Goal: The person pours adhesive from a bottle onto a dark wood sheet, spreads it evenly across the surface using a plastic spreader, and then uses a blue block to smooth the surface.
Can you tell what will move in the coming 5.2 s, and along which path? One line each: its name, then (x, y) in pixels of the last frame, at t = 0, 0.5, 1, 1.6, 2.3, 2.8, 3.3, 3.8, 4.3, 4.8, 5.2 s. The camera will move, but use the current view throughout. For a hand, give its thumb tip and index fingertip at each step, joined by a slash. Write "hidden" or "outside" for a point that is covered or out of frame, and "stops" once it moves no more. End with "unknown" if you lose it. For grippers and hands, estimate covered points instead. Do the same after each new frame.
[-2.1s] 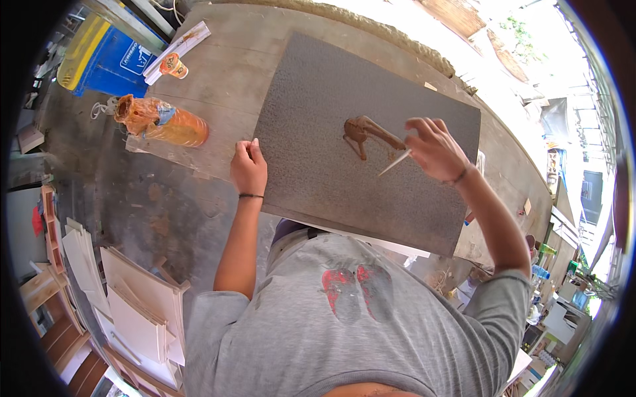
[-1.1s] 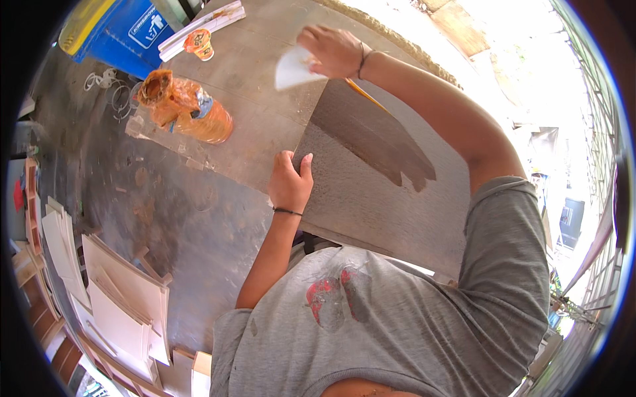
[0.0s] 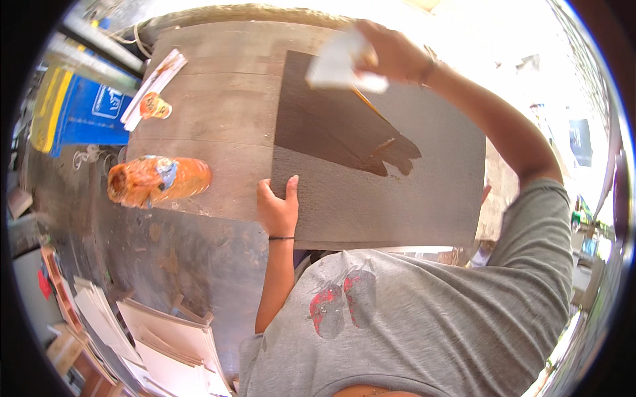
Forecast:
white plastic spreader: (340, 64) (343, 68) (406, 178) (395, 28) (410, 80) (439, 142) (428, 178) (431, 102) (434, 132) (444, 108) (498, 99)
left hand: (295, 178)/(270, 181) (295, 179)/(270, 184) (293, 177)/(269, 181) (289, 176)/(264, 181) (287, 178)/(260, 182) (271, 180)/(260, 180) (274, 176)/(257, 183) (282, 180)/(263, 184) stops
right hand: (358, 65)/(354, 31) (350, 65)/(356, 43) (419, 177)/(421, 161) (404, 37)/(421, 19) (416, 77)/(425, 63) (441, 147)/(461, 136) (435, 187)/(449, 170) (439, 105)/(451, 93) (440, 140)/(455, 121) (452, 110)/(463, 99) (498, 107)/(511, 103)

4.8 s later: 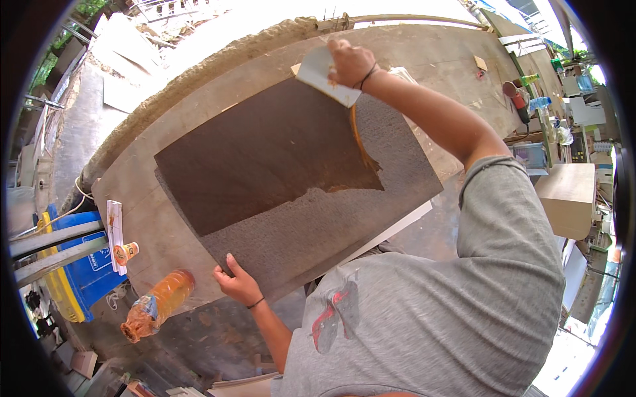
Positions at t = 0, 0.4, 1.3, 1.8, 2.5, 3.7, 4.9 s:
dark wood veneer sheet: (298, 174) (306, 161) (297, 181) (298, 178) (292, 181) (303, 169) (309, 191)
white plastic spreader: (324, 75) (376, 16) (332, 175) (393, 57) (377, 148) (357, 179) (384, 145)
left hand: (229, 255)/(224, 265) (227, 252)/(222, 262) (230, 251)/(223, 258) (229, 252)/(223, 259) (229, 252)/(221, 256) (227, 252)/(221, 256) (326, 251)/(287, 231)
right hand: (333, 70)/(336, 51) (382, 24)/(392, 8) (343, 176)/(352, 155) (400, 57)/(413, 46) (386, 149)/(405, 132) (366, 178)/(380, 160) (408, 135)/(396, 120)

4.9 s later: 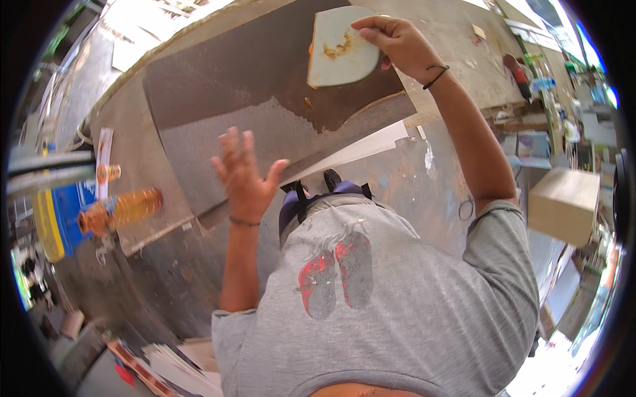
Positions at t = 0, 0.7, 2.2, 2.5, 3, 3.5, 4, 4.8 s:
dark wood veneer sheet: (270, 94) (281, 101) (296, 109) (296, 112) (295, 110) (301, 101) (288, 96) (283, 114)
white plastic spreader: (341, 47) (349, 100) (317, 113) (348, 116) (390, 127) (430, 173) (303, 118) (332, 137)
left hand: (284, 161)/(245, 132) (273, 188)/(268, 173) (289, 180)/(284, 170) (292, 179)/(286, 171) (290, 177)/(282, 169) (291, 177)/(284, 170) (300, 174)/(294, 165) (219, 173)/(186, 177)
right hand: (362, 35)/(354, 27) (369, 72)/(356, 62) (347, 103)/(320, 114) (377, 108)/(350, 118) (417, 125)/(393, 131) (455, 170)/(433, 170) (331, 127)/(308, 120) (366, 140)/(333, 137)

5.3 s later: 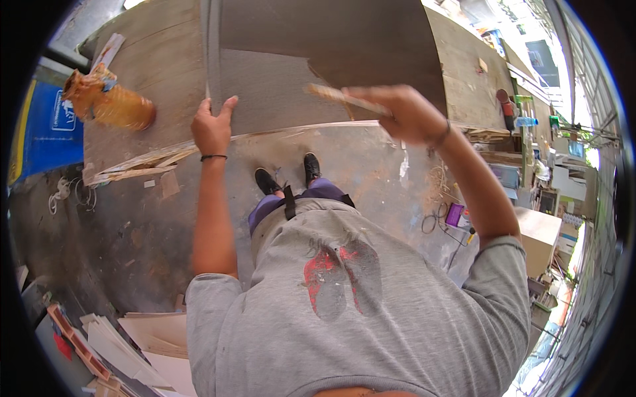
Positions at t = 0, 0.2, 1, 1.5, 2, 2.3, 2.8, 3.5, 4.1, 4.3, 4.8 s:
dark wood veneer sheet: (326, 60) (325, 56) (315, 61) (313, 53) (308, 57) (309, 58) (309, 56) (306, 56) (298, 55) (298, 59) (302, 58)
white plastic spreader: (343, 99) (297, 60) (321, 124) (261, 48) (254, 46) (270, 129) (251, 66) (214, 61) (241, 70) (215, 112) (217, 173)
left hand: (236, 97)/(208, 100) (232, 96)/(218, 107) (228, 100)/(222, 110) (224, 102)/(224, 114) (221, 108)/(221, 121) (220, 110)/(219, 124) (215, 109)/(217, 123) (231, 137)/(237, 140) (230, 135)/(239, 136) (207, 146)/(224, 141) (197, 109)/(204, 106)
right hand: (379, 112)/(346, 93) (321, 75)/(297, 63) (351, 138)/(325, 128) (290, 66)/(273, 53) (281, 56)/(259, 50) (304, 136)/(278, 130) (269, 81)/(261, 68) (221, 74)/(225, 70) (260, 83)/(253, 76) (240, 123)/(226, 114) (250, 180)/(231, 173)

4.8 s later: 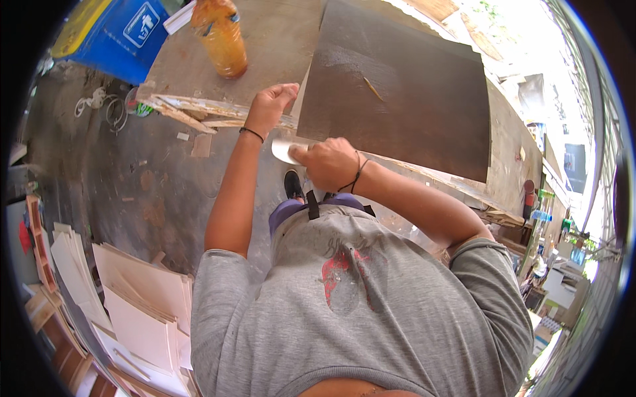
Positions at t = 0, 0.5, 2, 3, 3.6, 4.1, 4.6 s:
white plastic spreader: (288, 151) (421, 80) (367, 110) outside outside outside outside
left hand: (293, 88)/(297, 89) (306, 93)/(309, 104) (303, 102)/(302, 113) (282, 73)/(257, 65) (246, 28)/(200, 22) (245, 30)/(203, 23) (253, 46)/(204, 49)
right hand: (315, 170)/(300, 156) (429, 103)/(424, 86) (376, 134)/(374, 128) outside outside outside outside

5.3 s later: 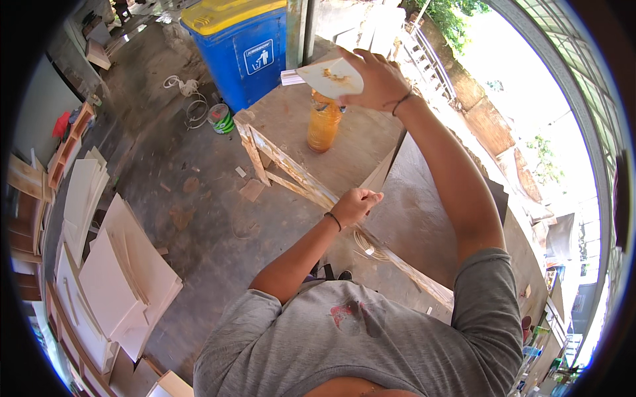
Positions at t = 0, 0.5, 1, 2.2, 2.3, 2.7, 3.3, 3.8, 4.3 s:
dark wood veneer sheet: (432, 208) (447, 215) (463, 227) (296, 268) (208, 377) (109, 342) (75, 322) (79, 304) (94, 309)
left hand: (382, 196)/(378, 202) (385, 184)/(377, 195) (409, 181)/(411, 191) (180, 346)/(191, 317) (159, 363)/(162, 338) (133, 380)/(125, 362) (94, 364)/(90, 355) (99, 341)/(96, 333) (118, 340)/(119, 333)
right hand: (342, 96)/(342, 50) (497, 114)/(514, 90) (515, 282)/(515, 277) (504, 262)/(496, 246) (478, 252)/(470, 234) (298, 217)/(299, 200) (188, 191)/(192, 180) (176, 240)/(184, 227) (188, 263)/(194, 251)

